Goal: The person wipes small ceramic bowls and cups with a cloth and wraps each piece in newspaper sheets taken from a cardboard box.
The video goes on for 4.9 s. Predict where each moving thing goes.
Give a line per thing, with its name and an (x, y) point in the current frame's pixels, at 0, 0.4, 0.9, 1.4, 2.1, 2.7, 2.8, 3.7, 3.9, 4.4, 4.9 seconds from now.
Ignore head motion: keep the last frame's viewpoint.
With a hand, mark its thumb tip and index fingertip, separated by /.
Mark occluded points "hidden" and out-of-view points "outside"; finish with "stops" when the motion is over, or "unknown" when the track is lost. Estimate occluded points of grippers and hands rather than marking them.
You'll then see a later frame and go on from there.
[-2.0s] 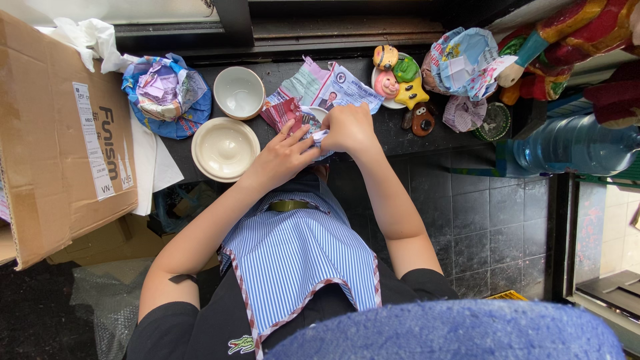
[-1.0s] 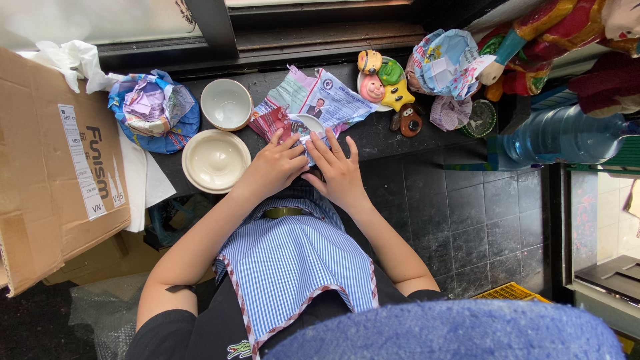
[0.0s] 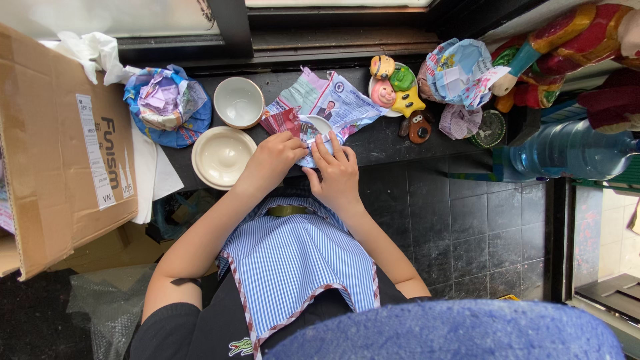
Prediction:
printed newspaper sheet: (319, 109) (319, 107) (313, 110) (312, 115) stops
left hand: (294, 160)/(304, 151) (293, 154)/(302, 150) (312, 165)/(321, 152) (306, 167)/(316, 154) (325, 168)/(311, 159) (317, 169)/(313, 161) (319, 168)/(310, 157) (325, 160)/(315, 147) (322, 157)/(314, 145) (311, 151)/(310, 127) (314, 161)/(329, 148)
right hand: (306, 169)/(312, 145) (309, 165)/(311, 145) (329, 158)/(325, 141) (337, 156)/(327, 145) (318, 166)/(323, 156) (321, 174)/(326, 164) (320, 173)/(326, 165) (322, 172)/(331, 154) (314, 173)/(324, 157) (317, 169)/(323, 164) (334, 163)/(339, 154)

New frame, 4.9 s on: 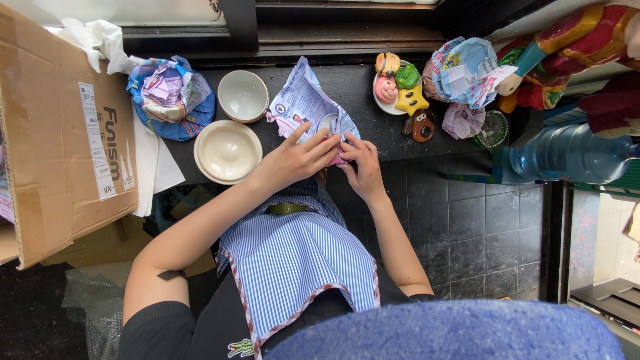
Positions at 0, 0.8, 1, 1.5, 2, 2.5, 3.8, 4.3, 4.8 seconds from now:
printed newspaper sheet: (313, 111) (308, 113) (311, 112) (309, 113) (310, 112) (310, 114) (311, 113) (327, 115) (340, 119)
left hand: (318, 159)/(334, 147) (329, 162)/(320, 156) (316, 180)/(314, 156) (320, 161)/(316, 150) (325, 140)/(324, 131) (325, 166)/(327, 150) (324, 167)/(326, 154) (318, 167)/(323, 151) (320, 160)/(333, 146)
right hand: (337, 162)/(343, 153) (319, 166)/(326, 156) (319, 166)/(327, 162) (313, 172)/(335, 153) (323, 165)/(330, 153) (324, 161)/(330, 153) (343, 130)/(352, 127) (345, 149)/(351, 151) (346, 144)/(362, 123)

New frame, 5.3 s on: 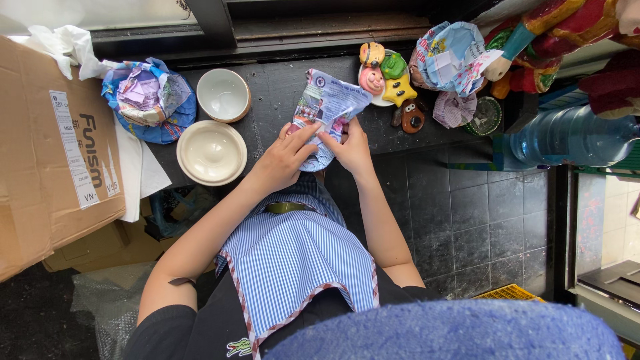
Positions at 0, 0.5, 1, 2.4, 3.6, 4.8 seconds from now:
printed newspaper sheet: (327, 113) (313, 128) (314, 135) (317, 135) (315, 141) (317, 144)
left hand: (302, 160)/(314, 147) (322, 174)/(312, 136) (320, 176)/(315, 128) (313, 174)/(320, 147) (308, 177)/(320, 154) (307, 176)/(319, 150)
right hand: (320, 132)/(333, 111) (324, 142)/(323, 118) (329, 149)/(322, 134) (317, 120)/(317, 115) (319, 134)/(313, 118) (324, 133)/(329, 131)

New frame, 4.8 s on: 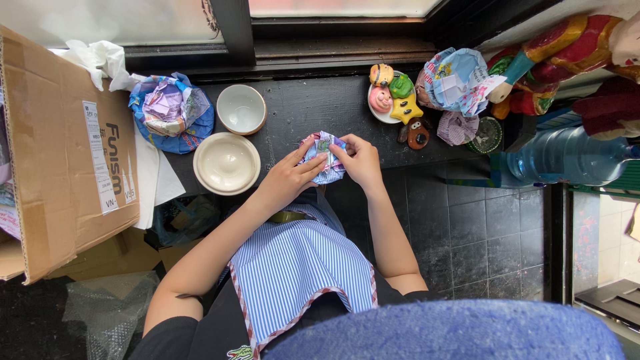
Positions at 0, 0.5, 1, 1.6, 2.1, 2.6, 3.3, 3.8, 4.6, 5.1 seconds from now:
printed newspaper sheet: (324, 157) (330, 147) (332, 149) (335, 95) (342, 93) (344, 89) (336, 96) stops
cream wide-rimmed ceramic dish: (227, 164) (227, 164) (227, 164) (227, 164) (227, 164) (227, 164) (225, 155) (251, 131) (240, 107) (240, 107)
brown cup with white interior: (241, 109) (241, 109) (241, 109) (241, 109) (241, 109) (241, 109) (237, 103) (309, 120) (287, 142) (288, 142)
crumpled white cloth: (99, 62) (99, 62) (99, 62) (99, 62) (99, 62) (99, 62) (99, 62) (99, 62) (99, 62) (108, 46)
left hand: (313, 187)/(326, 162) (323, 155)/(326, 137) (319, 153)/(318, 135) (323, 137)/(309, 102) (328, 115)/(326, 85) (316, 167)/(322, 146) (217, 172)/(200, 152) (241, 145)/(225, 128) (164, 111)/(152, 102) (134, 55)/(127, 58)
right hand: (331, 146)/(335, 144) (342, 139)/(347, 141) (326, 152)/(337, 137) (330, 108)/(355, 97) (329, 128)/(337, 99) (337, 118)/(344, 92) (252, 126)/(246, 119) (312, 144)/(312, 138) (297, 162)/(287, 156) (323, 158)/(319, 144)

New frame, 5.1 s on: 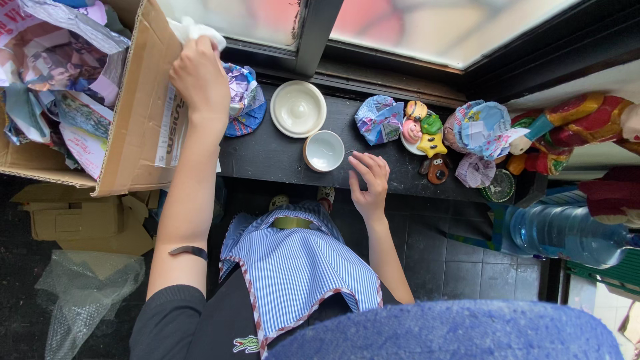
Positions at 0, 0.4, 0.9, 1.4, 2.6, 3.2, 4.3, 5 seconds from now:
brown cup with white interior: (324, 151) (323, 152) (322, 153) (332, 164) (319, 180) (321, 182) (308, 161) (322, 164)
crumpled white cloth: (200, 36) (334, 123) (336, 141) (332, 163) (336, 161) (335, 166) (334, 159) (339, 161)
left hand: (216, 48)/(211, 49) (328, 166)/(330, 155) (331, 176)/(312, 131) (329, 175)/(327, 148) (319, 188)/(326, 163) (313, 171)/(335, 173) (326, 182)/(296, 144) (328, 192)/(316, 143)
right hand: (351, 172)/(351, 158) (352, 175)/(369, 162) (344, 158)/(340, 146) (314, 186)/(320, 174) (317, 195)/(338, 158) (317, 198)/(332, 158) (328, 168)/(325, 151) (322, 189)/(326, 159)

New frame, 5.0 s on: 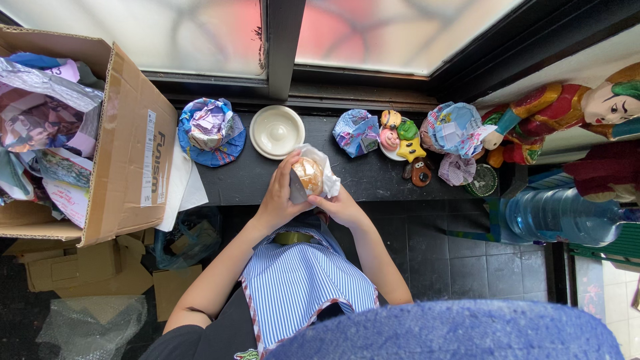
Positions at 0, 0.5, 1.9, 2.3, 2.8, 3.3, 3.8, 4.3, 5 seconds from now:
brown cup with white interior: (307, 177) (311, 178) (307, 173) (309, 180) (310, 178) (306, 183) (312, 170) (321, 164) (294, 188)
crumpled white cloth: (323, 172) (329, 170) (336, 179) (328, 171) (342, 157) (170, 86) (191, 87) (191, 87) hidden
left hand: (316, 203)/(298, 157) (319, 200)/(306, 156) (316, 200)/(305, 151) (316, 202)/(304, 157) (320, 201)/(306, 157) (321, 198)/(309, 159) (321, 191)/(305, 149) (315, 187)/(302, 153) (9, 158)/outside
right hand: (310, 200)/(312, 171) (313, 198)/(316, 166) (316, 192)/(327, 166) (307, 194)/(313, 169) (351, 162)/(343, 137) (183, 93)/(177, 91) (277, 118)/(267, 111) (332, 151)/(326, 141) (64, 119)/(28, 82)

